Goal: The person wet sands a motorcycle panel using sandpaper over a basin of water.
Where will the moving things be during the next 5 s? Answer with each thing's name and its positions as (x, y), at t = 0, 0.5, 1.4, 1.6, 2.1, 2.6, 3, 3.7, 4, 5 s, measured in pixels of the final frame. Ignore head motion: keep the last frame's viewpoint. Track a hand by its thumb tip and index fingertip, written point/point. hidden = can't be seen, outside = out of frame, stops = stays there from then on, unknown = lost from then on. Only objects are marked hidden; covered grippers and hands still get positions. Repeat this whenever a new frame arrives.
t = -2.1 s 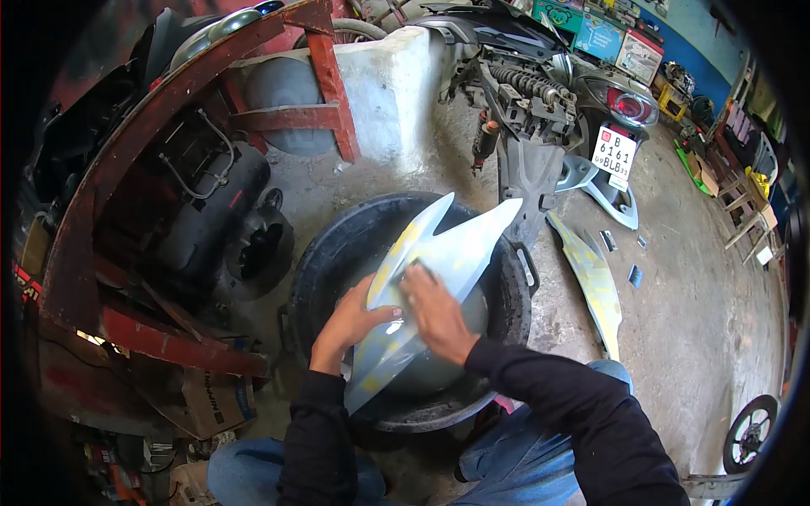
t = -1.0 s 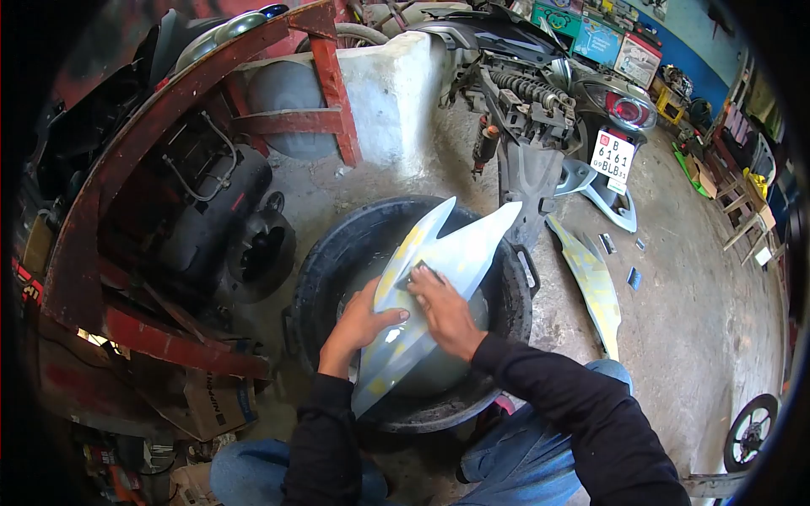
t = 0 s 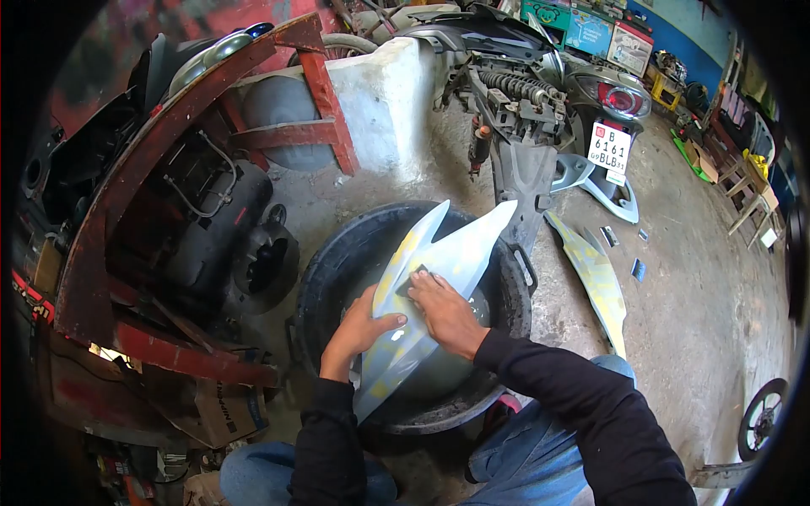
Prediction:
small folded dark sandpaper: (421, 273) (416, 281) (414, 260) (416, 260) (417, 260) (414, 263) (410, 280) (407, 280) (408, 289) (408, 288)
right hand: (421, 303)/(413, 287) (423, 303)/(415, 290) (420, 276)/(416, 268) (420, 281)/(416, 272) (425, 279)/(418, 266) (420, 279)/(416, 269) (417, 301)/(412, 292) (416, 299)/(410, 288) (418, 301)/(415, 293) (419, 298)/(414, 286)

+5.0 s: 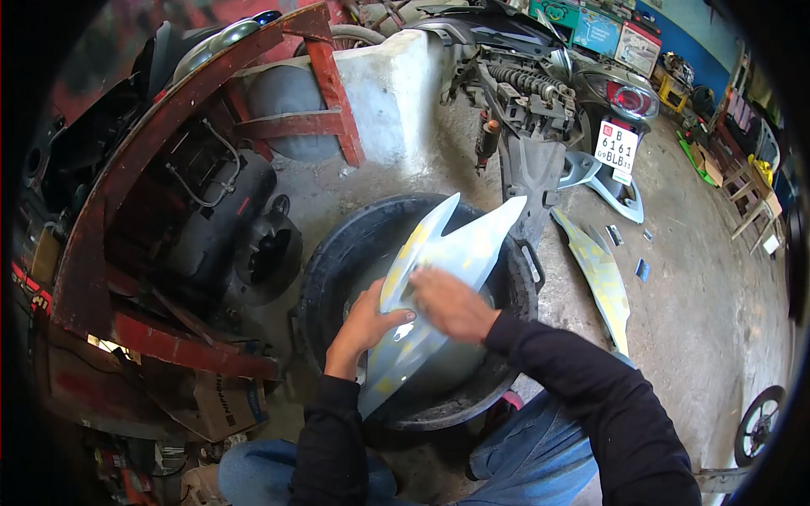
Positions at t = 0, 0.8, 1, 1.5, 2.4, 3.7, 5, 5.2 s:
small folded dark sandpaper: (415, 281) (417, 270) (424, 259) (429, 252) (425, 274) (434, 277) (417, 269) (414, 278)
right hand: (426, 291)/(421, 279) (427, 292)/(423, 284) (434, 277)/(430, 270) (434, 272)/(429, 259) (433, 289)/(429, 271) (446, 289)/(441, 274) (427, 291)/(425, 279) (422, 305)/(415, 292)

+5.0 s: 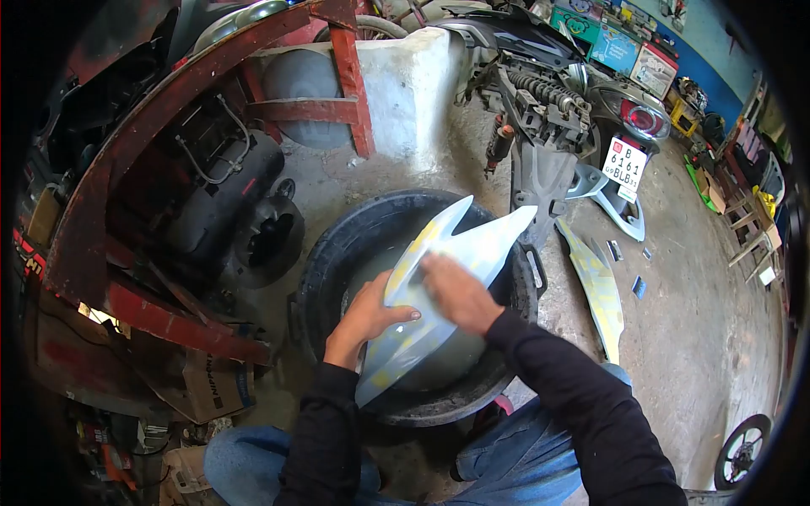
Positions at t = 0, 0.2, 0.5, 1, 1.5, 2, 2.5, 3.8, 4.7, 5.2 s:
pale blue and yellow forked motorcycle panel: (427, 290) (427, 289) (425, 288) (413, 277) (383, 262) (379, 263) (380, 275) (411, 287) stops
small folded dark sandpaper: (424, 264) (421, 272) (427, 257) (462, 223) (451, 280) (456, 333) (432, 271) (418, 253) (448, 258) (439, 273)
left hand: (416, 314)/(402, 271) (415, 312)/(403, 270) (415, 313)/(402, 271) (398, 287)/(390, 257) (365, 282)/(343, 243) (359, 284)/(341, 245) (364, 277)/(361, 258) (387, 299)/(388, 280) (385, 300)/(380, 270) (384, 302)/(379, 271)
right hand: (432, 287)/(431, 274) (426, 300)/(421, 287) (430, 289)/(426, 280) (469, 227)/(462, 227) (456, 261)/(449, 267) (445, 321)/(447, 316) (431, 253)/(424, 248) (424, 286)/(406, 263) (436, 280)/(422, 236) (422, 305)/(402, 260)

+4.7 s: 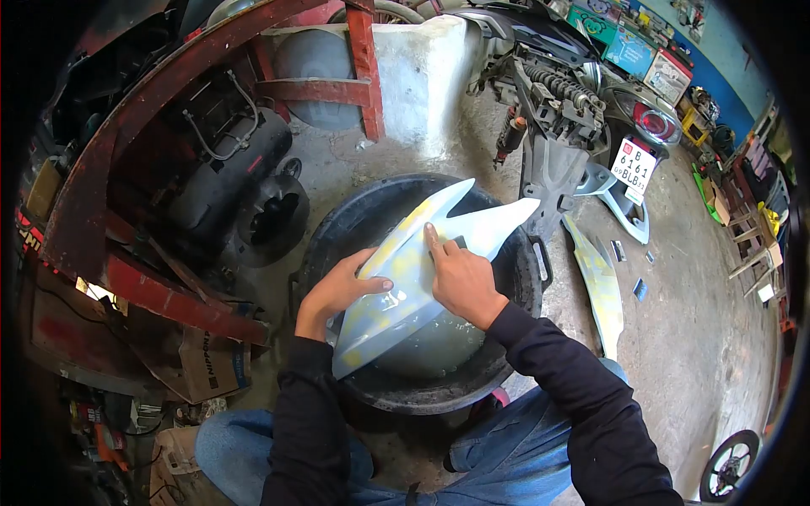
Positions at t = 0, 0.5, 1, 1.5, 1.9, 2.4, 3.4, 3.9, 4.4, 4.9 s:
small folded dark sandpaper: (457, 244) (447, 258) (467, 243) (460, 252) (443, 266) (437, 257) (424, 238) (418, 249) (419, 245) (414, 253)
right hand: (444, 266)/(432, 220) (428, 290)/(411, 243) (451, 267)/(434, 219) (441, 276)/(431, 226) (428, 294)/(414, 251) (446, 254)/(435, 237) (426, 273)/(417, 250) (421, 280)/(415, 258) (419, 275)/(416, 258) (413, 286)/(408, 267)

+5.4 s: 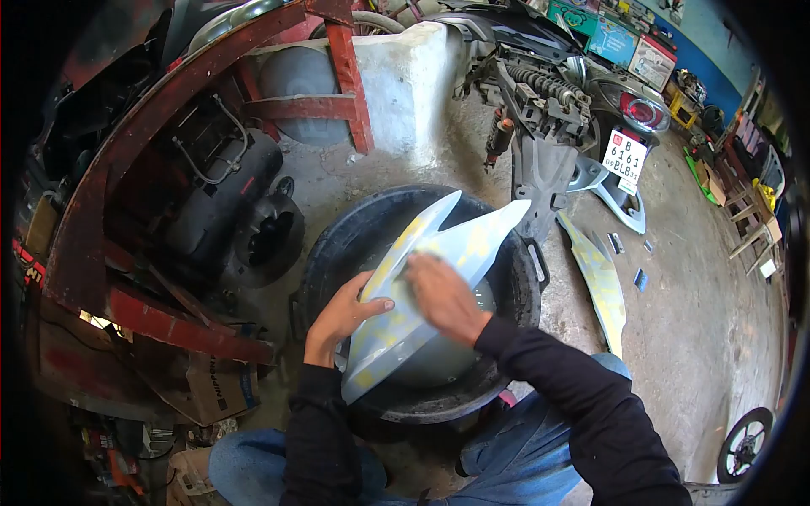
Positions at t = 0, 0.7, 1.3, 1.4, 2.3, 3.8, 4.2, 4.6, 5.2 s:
small folded dark sandpaper: (414, 262) (408, 265) (416, 255) (416, 253) (429, 247) (440, 241) (441, 258) (446, 238) (429, 260)
left hand: (393, 302)/(388, 276) (394, 302)/(387, 275) (392, 303)/(386, 273) (395, 304)/(387, 274) (392, 301)/(384, 275) (392, 300)/(385, 276) (393, 297)/(385, 273) (392, 300)/(383, 277) (383, 280)/(379, 278)
right hand: (413, 293)/(408, 275) (409, 293)/(407, 277) (419, 276)/(416, 263) (418, 277)/(415, 266) (425, 276)/(424, 258) (440, 269)/(440, 251) (444, 278)/(442, 259) (447, 260)/(449, 240) (429, 287)/(425, 262)

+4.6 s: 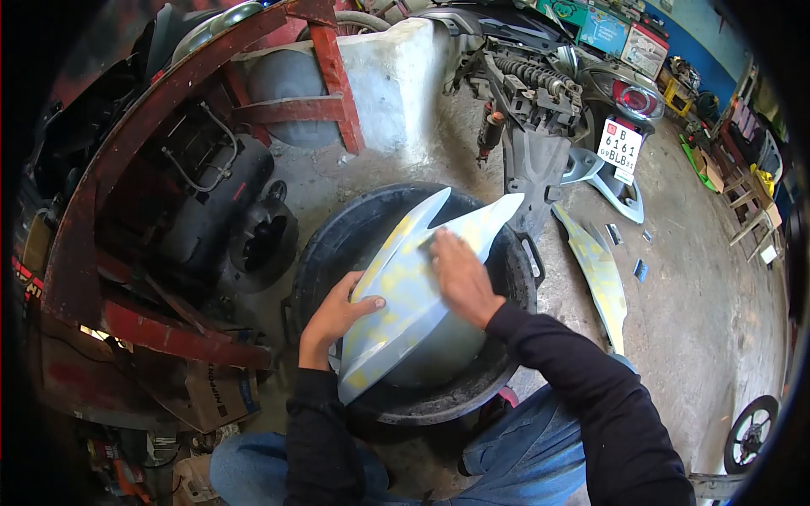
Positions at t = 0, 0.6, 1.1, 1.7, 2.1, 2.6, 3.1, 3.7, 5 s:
small folded dark sandpaper: (435, 237) (419, 259) (432, 242) (413, 275) (428, 242) (436, 244) (432, 251) (424, 263) (427, 269)
left hand: (383, 301)/(373, 279) (373, 281)/(370, 279) stops
right hand: (437, 258)/(439, 238) (420, 287)/(415, 262) (424, 283)/(420, 258) (417, 310)/(409, 283) (427, 270)/(425, 245) (433, 275)/(430, 246) (433, 277)/(428, 251) (427, 290)/(425, 262) (429, 290)/(432, 262)

